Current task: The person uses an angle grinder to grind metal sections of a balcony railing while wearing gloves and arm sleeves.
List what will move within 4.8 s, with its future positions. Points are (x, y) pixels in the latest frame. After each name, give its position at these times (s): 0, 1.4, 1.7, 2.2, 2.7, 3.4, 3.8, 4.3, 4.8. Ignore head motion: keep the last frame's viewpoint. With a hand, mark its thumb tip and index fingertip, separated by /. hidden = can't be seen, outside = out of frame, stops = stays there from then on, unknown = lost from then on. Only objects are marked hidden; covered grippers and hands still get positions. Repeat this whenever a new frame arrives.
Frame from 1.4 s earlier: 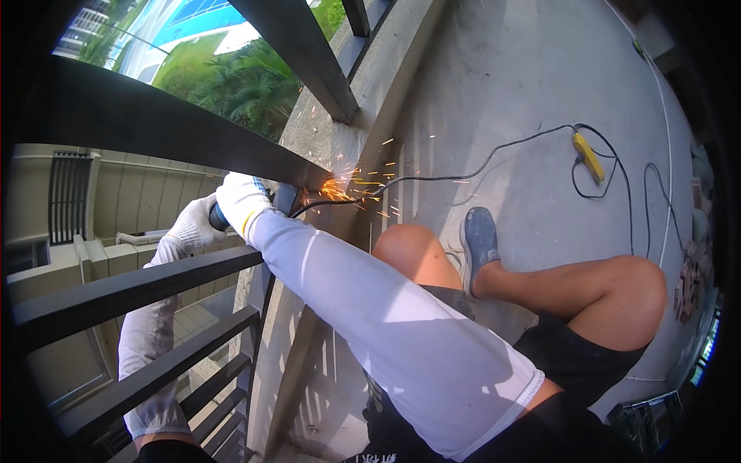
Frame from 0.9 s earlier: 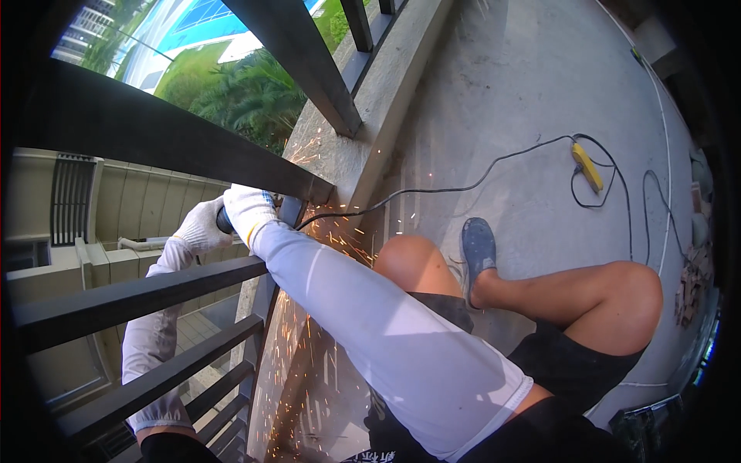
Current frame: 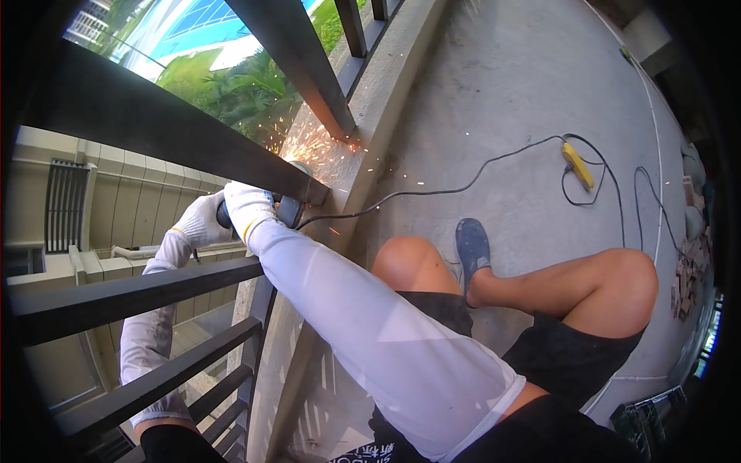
blue corded angle grinder: (255, 204) (250, 211) (248, 209) (256, 201) (269, 176) (273, 179) (222, 186) (137, 202) (141, 138)
left hand: (234, 229)/(237, 203) (230, 239)/(236, 212) (228, 239)/(234, 212) (235, 232)/(233, 204) (230, 228)/(231, 205) (226, 229)/(227, 210) (222, 232)/(215, 215) (172, 205)/(174, 214) (194, 197)/(170, 178)
right hand: (230, 189)/(233, 190) (226, 207)/(231, 204) (229, 205)/(234, 202) (223, 185)/(226, 192) (225, 183)/(232, 185) (228, 191)/(236, 189) (217, 205)/(215, 199) (188, 216)/(200, 196) (127, 160)/(157, 144)

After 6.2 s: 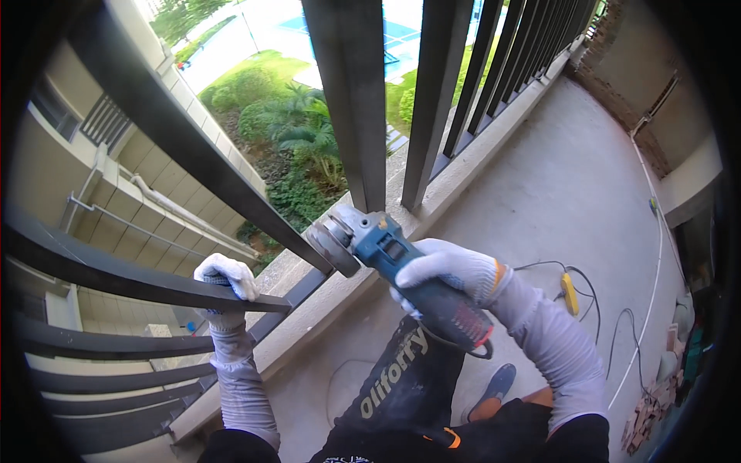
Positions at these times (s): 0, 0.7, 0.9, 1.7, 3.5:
blue corded angle grinder: (396, 260) (581, 205) (574, 225) (483, 211) (469, 271)
left hand: (189, 284)/(237, 275) (326, 99)/(308, 107) (322, 118)/(311, 117) (300, 108)/(291, 112) (407, 237)/(364, 220)
right hand: (399, 278)/(397, 285) (577, 218)/(575, 212) (571, 239)/(570, 230) (484, 224)/(486, 210) (551, 315)/(549, 306)

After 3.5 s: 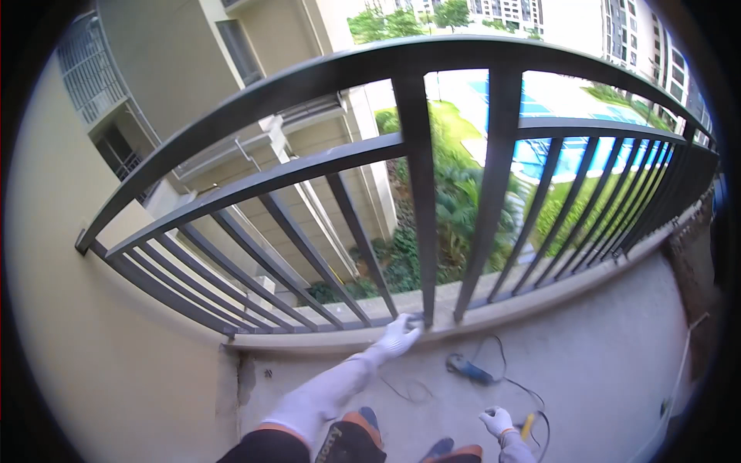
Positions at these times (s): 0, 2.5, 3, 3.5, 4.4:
blue corded angle grinder: (469, 370) (469, 370) (461, 369) (499, 387) (568, 227)
right hand: (476, 413)/(482, 411) (480, 393)/(488, 388) (467, 371)/(468, 367) (497, 398)/(496, 384) (600, 215)/(571, 207)

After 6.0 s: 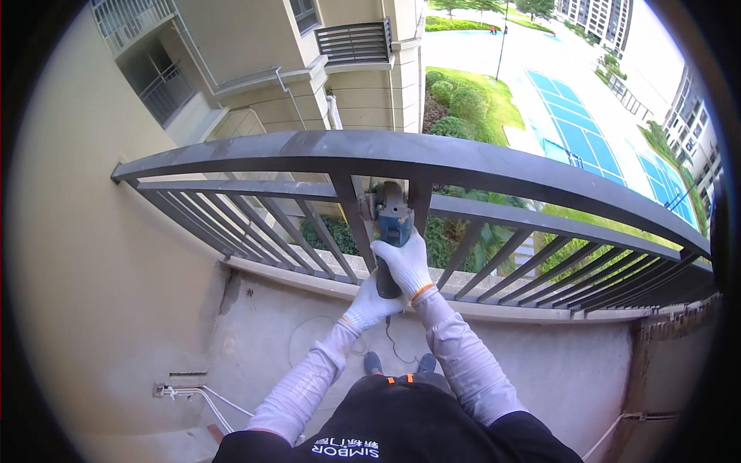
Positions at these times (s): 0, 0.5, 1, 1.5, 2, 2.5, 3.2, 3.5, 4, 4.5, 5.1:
blue corded angle grinder: (393, 231) (386, 222) (388, 213) (386, 212) (383, 211) stops
left hand: (410, 298)/(398, 269) (399, 283)/(388, 253) (401, 272)/(391, 248) (403, 267)/(389, 242) (401, 264)/(385, 241) (396, 262)/(384, 242) (395, 261)/(382, 241) (392, 260)/(381, 242) (392, 258)/(377, 236) (390, 254)/(378, 236) (397, 261)/(381, 240)
right hand: (376, 242)/(389, 229) (370, 228)/(384, 219) (371, 220)/(387, 213) (370, 218)/(385, 215) (370, 216)/(386, 216) (368, 217)/(384, 215) (367, 216)/(383, 214) (366, 216)/(382, 214) (365, 211)/(382, 210) (364, 210)/(378, 209) (367, 216)/(382, 212)

